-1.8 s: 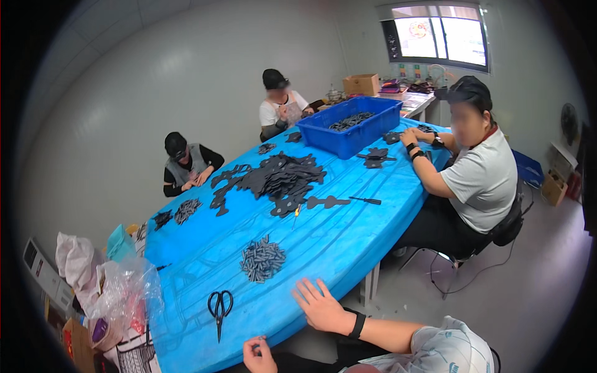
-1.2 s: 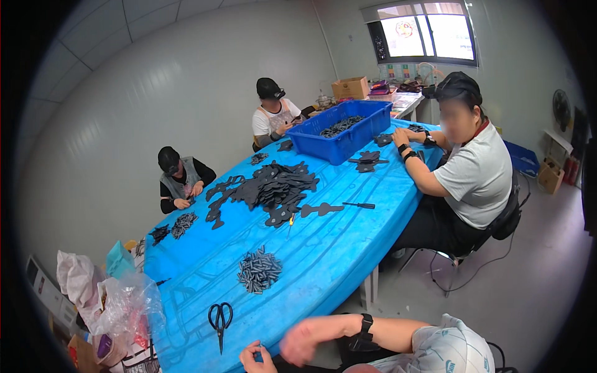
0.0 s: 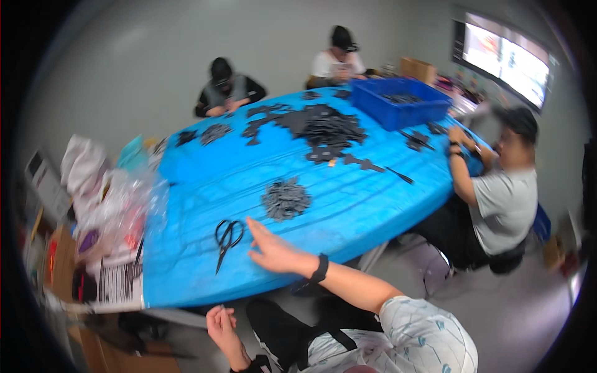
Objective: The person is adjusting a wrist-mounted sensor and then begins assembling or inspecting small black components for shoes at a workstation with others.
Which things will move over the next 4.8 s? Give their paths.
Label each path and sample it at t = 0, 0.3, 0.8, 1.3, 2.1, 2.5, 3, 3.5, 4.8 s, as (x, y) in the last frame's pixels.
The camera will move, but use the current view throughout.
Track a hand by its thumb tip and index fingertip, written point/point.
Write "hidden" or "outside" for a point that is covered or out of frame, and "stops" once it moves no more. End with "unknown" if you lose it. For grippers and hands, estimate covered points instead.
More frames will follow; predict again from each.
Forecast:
black scissors: (226, 242) (226, 242) (228, 248) (259, 247) (315, 295) (310, 303) (306, 301) (305, 300) (185, 275)
small grey striped loop: hidden (232, 303) hidden hidden (281, 268) (278, 271) (284, 272) hidden (216, 336)
left hand: (223, 309)/(221, 307) (231, 310)/(230, 306) (222, 312)/(222, 308) (244, 298)/(243, 293) (281, 272)/(283, 271) (279, 276)/(276, 274) (284, 275)/(284, 274) unknown
right hand: (252, 251)/(247, 225) (246, 233)/(239, 225) (234, 242)/(234, 236) (270, 249)/(273, 247) (314, 306)/(319, 307) (312, 315)/(316, 320) (306, 309)/(314, 318) (302, 307)/(310, 317) (201, 280)/(205, 268)

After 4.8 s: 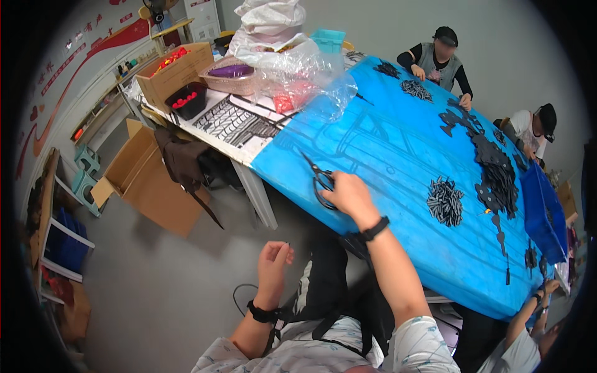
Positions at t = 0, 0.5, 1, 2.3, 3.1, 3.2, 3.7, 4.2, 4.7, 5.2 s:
black scissors: (319, 177) (287, 146) stops
left hand: (286, 246)/(286, 246) (261, 242)/(261, 244) (290, 222)/(291, 224) (275, 268)/(276, 271) (310, 254)/(308, 257) (315, 255)/(313, 258) (325, 242)/(322, 244) (353, 261)/(348, 261) (414, 238)/(412, 238) (394, 195)/(397, 195)
right hand: (326, 192)/(336, 186) (316, 167)/(321, 155) (366, 265)/(385, 244) (372, 340)/(373, 338) (360, 347)/(362, 344) (366, 340)/(368, 343) (391, 326)/(391, 322) (488, 318)/(500, 295) unknown

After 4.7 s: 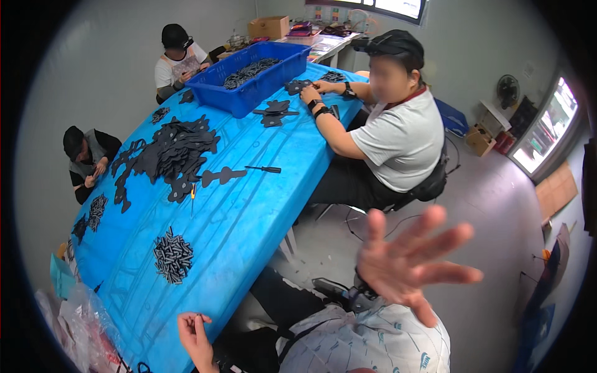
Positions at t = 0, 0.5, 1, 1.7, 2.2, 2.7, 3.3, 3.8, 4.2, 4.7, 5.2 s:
small grey striped loop: hidden hidden hidden (197, 294) (192, 296) (197, 295) (196, 293) (196, 293) (197, 294) (209, 290) hidden
left hand: (197, 317)/(198, 318) (161, 333)/(162, 328) (181, 309)/(182, 309) (193, 291)/(193, 291) (195, 296)/(193, 293) (197, 298)/(196, 294) (199, 294)/(196, 291) (202, 293)/(199, 289) (205, 292)/(203, 290) (216, 291)/(214, 290) (210, 294)/(208, 293)
right hand: (432, 322)/(466, 276) outside (219, 290)/(187, 272) (211, 270)/(207, 272) (213, 275)/(210, 277) (214, 274)/(210, 277) (213, 271)/(210, 274) (221, 277)/(203, 240) (224, 270)/(212, 262) (219, 284)/(209, 274) (237, 353)/(217, 362)

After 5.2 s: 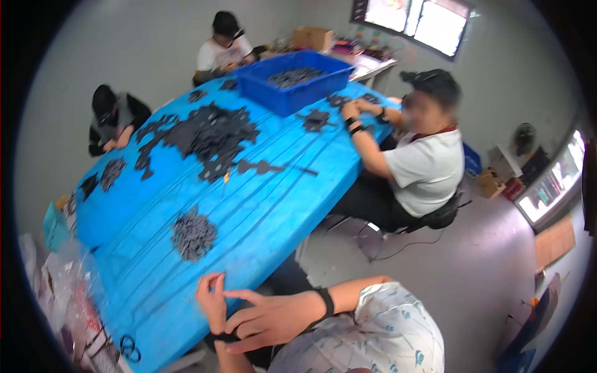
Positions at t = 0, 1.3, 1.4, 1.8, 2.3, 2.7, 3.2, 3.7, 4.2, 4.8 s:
stack of black fabric cutouts: hidden hidden hidden hidden hidden hidden (216, 138) (209, 136) (201, 110) (141, 203)
left hand: (221, 277)/(219, 276) (187, 255)/(166, 236) (157, 225)/(135, 200) (116, 144)/(108, 105) unknown
right hand: (255, 339)/(232, 345) (265, 181)/(264, 171) (271, 189)/(269, 183) (284, 196)/(281, 196) (285, 203)/(282, 203) (282, 202)/(279, 202) (285, 205)/(282, 205) (281, 206)/(279, 206) (278, 198)/(276, 200) (280, 189)/(280, 191)

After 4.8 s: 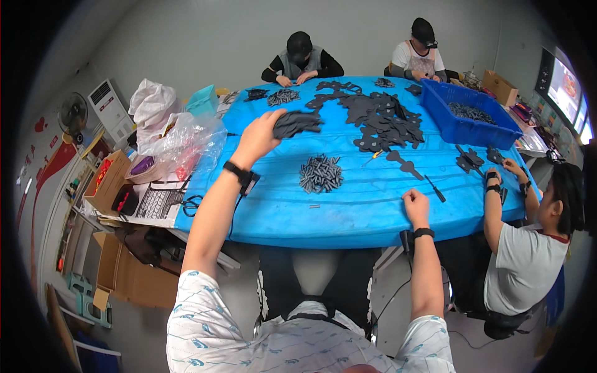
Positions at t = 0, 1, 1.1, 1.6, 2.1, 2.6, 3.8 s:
small grey striped loop: (314, 206) (309, 202) (315, 202) (326, 202) (325, 201) (322, 202) hidden
stack of black fabric cutouts: (297, 124) (265, 188) stops
black fabric cutout with logo: hidden hidden hidden (262, 182) (326, 216) (327, 222) (319, 217)
black screwdriver: (436, 189) (436, 189) (436, 189) (436, 189) (436, 189) (436, 189) (376, 198)
left hand: (278, 137)/(285, 111) (253, 196)/(245, 188) (258, 192)/(252, 186) (265, 184)/(255, 180) (322, 213)/(323, 212) (323, 218)/(326, 215) (319, 209)/(322, 210)
right hand: (406, 195)/(405, 196) (319, 204)/(320, 202) (324, 203)/(328, 203) (335, 209)/(336, 207) (336, 211)/(338, 210) (330, 214)/(332, 211) (372, 204)/(376, 198)

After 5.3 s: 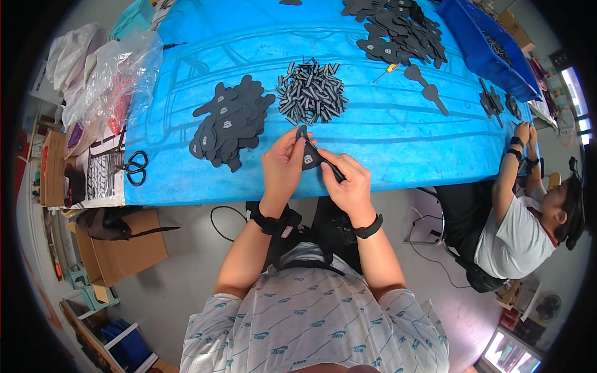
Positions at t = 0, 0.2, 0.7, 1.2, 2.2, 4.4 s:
black fabric cutout with logo: (307, 151) (306, 152) (308, 152) (309, 154) (298, 140) (294, 122)
black screwdriver: hidden (327, 162) (327, 159) (329, 160) (345, 157) (313, 153)
left hand: (302, 141)/(305, 128) (301, 141)/(305, 128) (301, 139)/(308, 128) (301, 139)/(305, 127) (286, 131)/(285, 114) (292, 137)/(300, 127)

